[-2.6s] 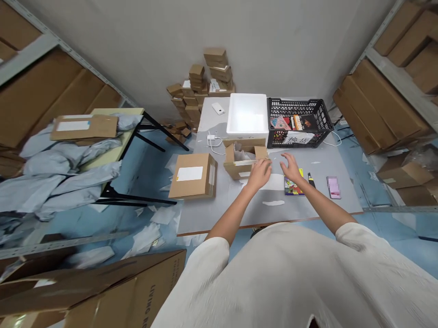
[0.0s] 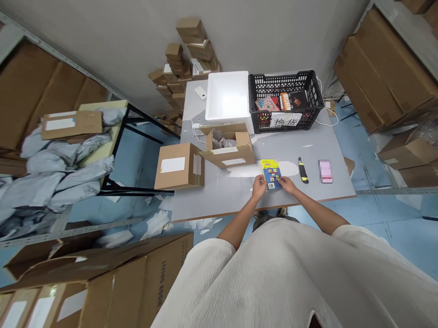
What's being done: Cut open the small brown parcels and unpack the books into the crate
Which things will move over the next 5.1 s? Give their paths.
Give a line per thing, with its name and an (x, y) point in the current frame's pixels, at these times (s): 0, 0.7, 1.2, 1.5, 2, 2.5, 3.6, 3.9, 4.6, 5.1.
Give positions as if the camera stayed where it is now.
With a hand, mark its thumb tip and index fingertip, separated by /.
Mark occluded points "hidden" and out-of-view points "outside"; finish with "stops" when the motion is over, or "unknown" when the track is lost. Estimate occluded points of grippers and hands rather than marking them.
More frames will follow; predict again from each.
colorful yellow and blue book: (272, 174) (273, 176) (274, 175) (270, 179) (271, 179) (273, 177) (277, 128) (275, 120) (270, 106) (270, 106)
left hand: (266, 181)/(263, 175) (271, 188)/(268, 182) (274, 179)/(273, 177) (266, 185)/(264, 181) (267, 190)/(263, 185) unknown
right hand: (278, 179)/(278, 180) (280, 180)/(280, 181) (277, 180)/(277, 182) (276, 186)/(277, 187) (277, 189)/(277, 186) (281, 187)/(281, 183) (287, 137)/(287, 137) (282, 123)/(282, 126) (276, 134)/(275, 133) (273, 150)/(272, 148)

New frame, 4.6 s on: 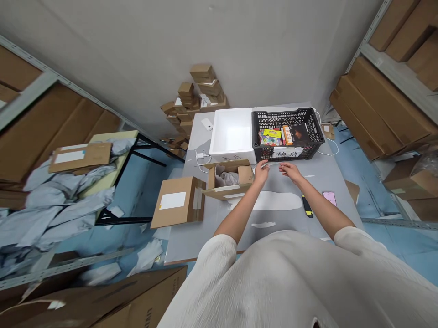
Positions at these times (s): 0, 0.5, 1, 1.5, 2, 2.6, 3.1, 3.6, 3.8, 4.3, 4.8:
small brown cardboard parcel: (229, 180) (229, 180) (232, 179) (238, 180) (243, 181) (275, 177) (323, 173) (359, 200) stops
left hand: (269, 166)/(268, 161) (260, 186)/(258, 180) (220, 199)/(208, 192) (217, 189)/(213, 186) (220, 196)/(222, 196) (249, 192)/(251, 195) (304, 185)/(305, 184) (341, 180)/(344, 167) (330, 186)/(333, 175) (318, 189)/(321, 184) (294, 192)/(297, 188)
right hand: (280, 167)/(279, 165) (278, 183)/(276, 181) (268, 189)/(268, 186) (255, 187)/(257, 180) (259, 191)/(260, 185) (297, 195)/(299, 189) (357, 200)/(356, 193) (384, 212)/(388, 207) (374, 212)/(373, 210) (348, 208)/(347, 206) (322, 202)/(321, 200)

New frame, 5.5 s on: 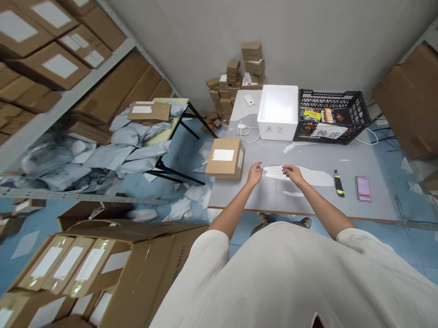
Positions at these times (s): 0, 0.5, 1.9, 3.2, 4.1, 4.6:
small brown cardboard parcel: (225, 158) (227, 158) (288, 155) (299, 164) (296, 171) (299, 173)
left hand: (261, 168)/(263, 163) (215, 172)/(213, 163) (278, 169)/(276, 163) (297, 186)/(298, 178) (287, 177)/(285, 165) unknown
right hand: (284, 170)/(282, 169) (241, 173)/(239, 170) (297, 172)/(299, 164) (305, 161)/(308, 152) (315, 177)/(318, 176) (317, 169)/(324, 160)

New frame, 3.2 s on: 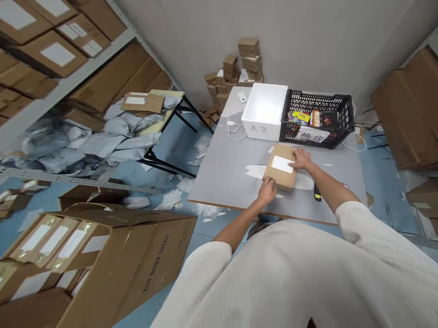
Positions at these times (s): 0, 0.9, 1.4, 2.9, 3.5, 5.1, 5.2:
small brown cardboard parcel: (282, 167) (278, 174) (281, 176) (281, 178) (284, 173) (284, 178) (284, 179)
left hand: (275, 189)/(277, 182) (266, 180)/(266, 167) unknown
right hand: (287, 165)/(292, 156) (294, 182)/(298, 180) (296, 173)/(305, 165) (299, 180)/(301, 175) (301, 180)/(305, 175) unknown

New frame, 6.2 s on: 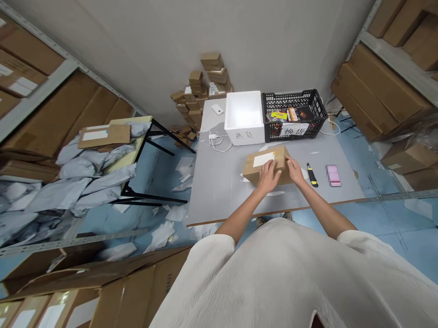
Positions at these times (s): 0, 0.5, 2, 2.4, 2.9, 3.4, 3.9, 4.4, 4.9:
small brown cardboard parcel: (267, 166) (255, 168) (275, 162) (265, 166) (271, 169) stops
black and yellow utility knife: (311, 175) (311, 175) (311, 175) (311, 175) (311, 175) (309, 167) (309, 172) (309, 171) (300, 155)
left hand: (279, 171)/(277, 160) (243, 171)/(242, 161) (286, 167)/(281, 157) (250, 172)/(244, 163) (255, 179)/(251, 171) (268, 180)/(269, 172) (266, 179)/(266, 173) (266, 179)/(266, 171) (262, 179)/(264, 172)
right hand: (286, 160)/(283, 157) (262, 169)/(270, 156) (288, 160)/(284, 157) (278, 174)/(279, 166) (285, 176)/(285, 166) (301, 173)/(299, 170) (309, 179)/(310, 175) (308, 179)/(310, 175) (300, 157)/(298, 159)

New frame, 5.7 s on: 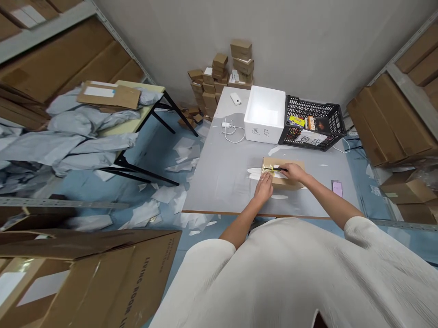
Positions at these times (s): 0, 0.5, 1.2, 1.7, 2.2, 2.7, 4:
black and yellow utility knife: (279, 169) (279, 168) (290, 169) (314, 174) (321, 176) (314, 177) (313, 179)
left hand: (270, 186)/(274, 173) (270, 185)/(274, 174) (270, 182)/(274, 175) (269, 182)/(273, 175) (282, 182)/(286, 174) (286, 187)/(288, 174) (285, 172)/(288, 164)
right hand: (278, 172)/(277, 170) (278, 172)/(277, 169) (292, 171)/(290, 172) (317, 176)/(314, 176) (323, 179)/(319, 178) (316, 180)/(313, 178) (316, 181)/(310, 179)

